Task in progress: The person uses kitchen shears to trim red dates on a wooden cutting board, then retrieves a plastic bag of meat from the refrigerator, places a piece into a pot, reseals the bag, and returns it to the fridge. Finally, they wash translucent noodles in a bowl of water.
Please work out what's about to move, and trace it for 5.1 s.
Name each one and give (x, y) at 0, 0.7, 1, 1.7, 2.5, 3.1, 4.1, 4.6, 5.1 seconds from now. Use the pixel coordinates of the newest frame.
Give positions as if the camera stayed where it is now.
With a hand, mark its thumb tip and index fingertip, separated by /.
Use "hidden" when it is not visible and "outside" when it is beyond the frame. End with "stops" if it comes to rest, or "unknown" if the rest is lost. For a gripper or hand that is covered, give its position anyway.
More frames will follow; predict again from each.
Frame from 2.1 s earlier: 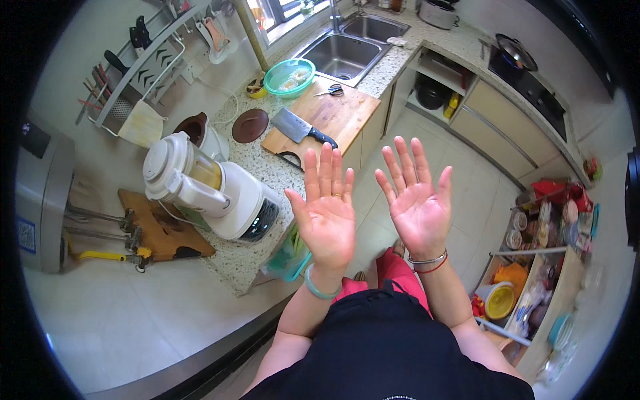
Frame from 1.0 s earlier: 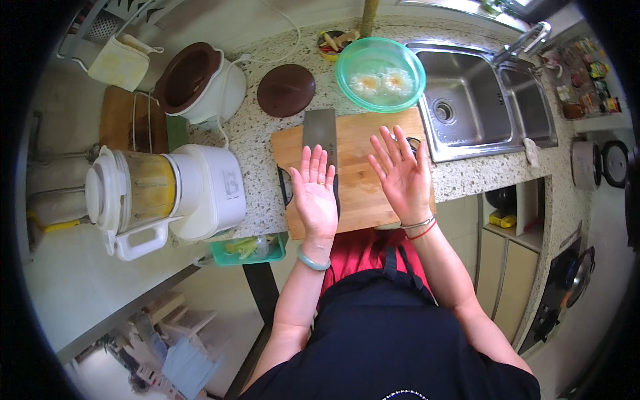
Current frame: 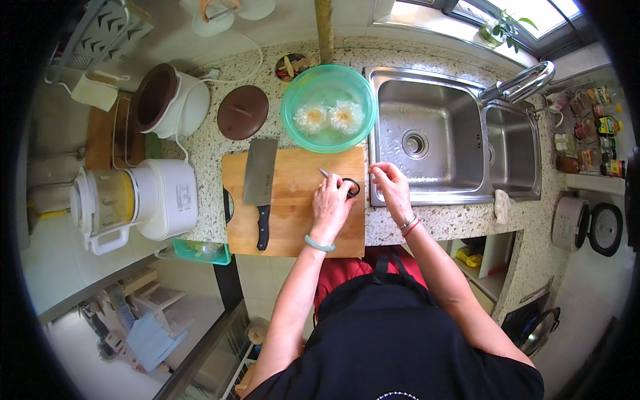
black-handled kitchen scissors: (342, 184) (320, 177) (251, 144) (162, 23) (189, 10) (189, 15) (189, 15) hidden hidden
green plastic bowl: (329, 108) (329, 108) (329, 108) (329, 108) (329, 108) (330, 109) (330, 140) (326, 178) (325, 177)
left hand: (353, 201)/(352, 189) (323, 184)/(316, 181) (257, 146)/(248, 142) (127, 37)/(144, 27) (166, 44)/(178, 33) (282, 101)/(277, 97) (278, 154)/(276, 146) (280, 202)/(275, 190) (322, 206)/(318, 182)
right hand: (374, 169)/(371, 169) (320, 166)/(316, 163) (258, 137)/(252, 130) outside (228, 9)/(233, 6) (369, 115)/(387, 103) (375, 144)/(380, 129) (369, 175)/(372, 157) (341, 198)/(332, 177)

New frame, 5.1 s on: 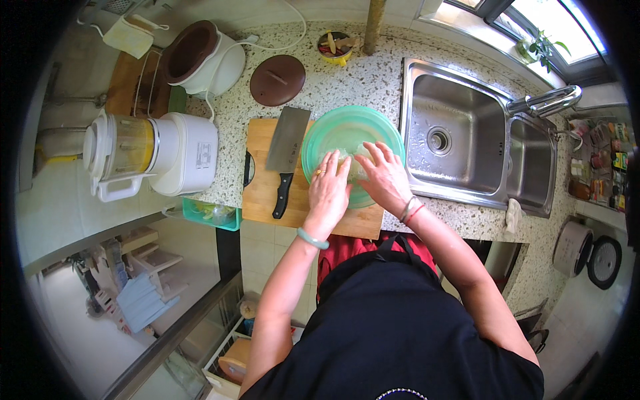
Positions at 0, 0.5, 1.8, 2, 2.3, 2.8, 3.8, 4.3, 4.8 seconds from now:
white snow fungus clump: (340, 163) hidden (356, 156) (355, 159) (354, 157) (355, 161) (347, 151) (350, 160) (347, 155)
left hand: (345, 182)/(346, 158) (344, 168)/(343, 158) (358, 168)/(349, 145) (352, 161)/(347, 151) (349, 161)/(347, 150) (346, 157)/(348, 151) (347, 153)/(344, 142) (341, 145)/(345, 146) (349, 164)/(344, 143)
right hand: (366, 178)/(361, 155) (364, 165)/(361, 150) (366, 156)/(362, 142) (370, 157)/(364, 141) (368, 163)/(365, 148) (368, 149)/(366, 145) (356, 153)/(355, 146) (365, 163)/(364, 150) (357, 163)/(359, 151)

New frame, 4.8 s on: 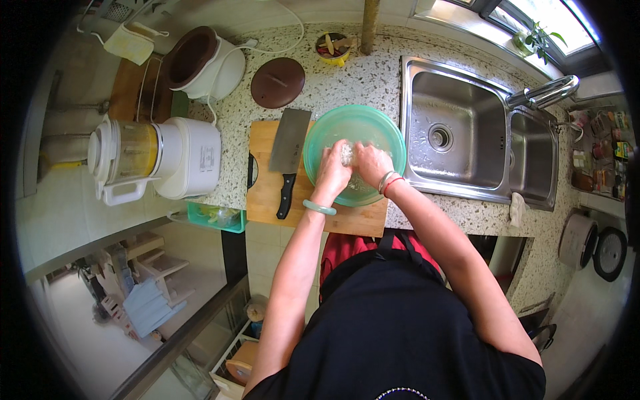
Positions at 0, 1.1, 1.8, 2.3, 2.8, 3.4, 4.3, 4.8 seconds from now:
left hand: (350, 163)/(344, 142) (345, 166)/(347, 147) (356, 156)/(351, 143) (343, 153)/(344, 146) (342, 151)/(340, 141) (352, 149)/(348, 140) stops
right hand: (359, 162)/(360, 150) (356, 168)/(358, 143) (361, 149)/(356, 148) (365, 155)/(368, 143) (348, 151)/(355, 142) (360, 153)/(359, 139) (356, 144)/(359, 138) (352, 161)/(360, 138)

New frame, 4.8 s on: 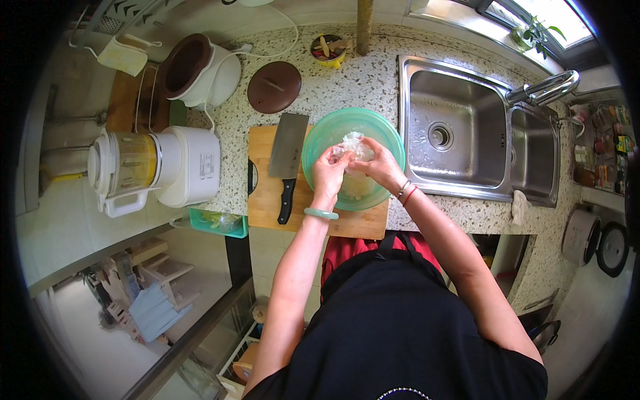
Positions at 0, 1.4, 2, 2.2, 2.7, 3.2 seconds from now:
white snow fungus clump: (353, 147) (349, 146) (346, 149) (346, 146) (350, 159) (341, 161)
right hand: (351, 164)/(359, 141) (354, 152)/(361, 148) (356, 188)/(361, 153) (356, 175)/(357, 150) (364, 161)/(358, 146) (374, 157)/(366, 148)

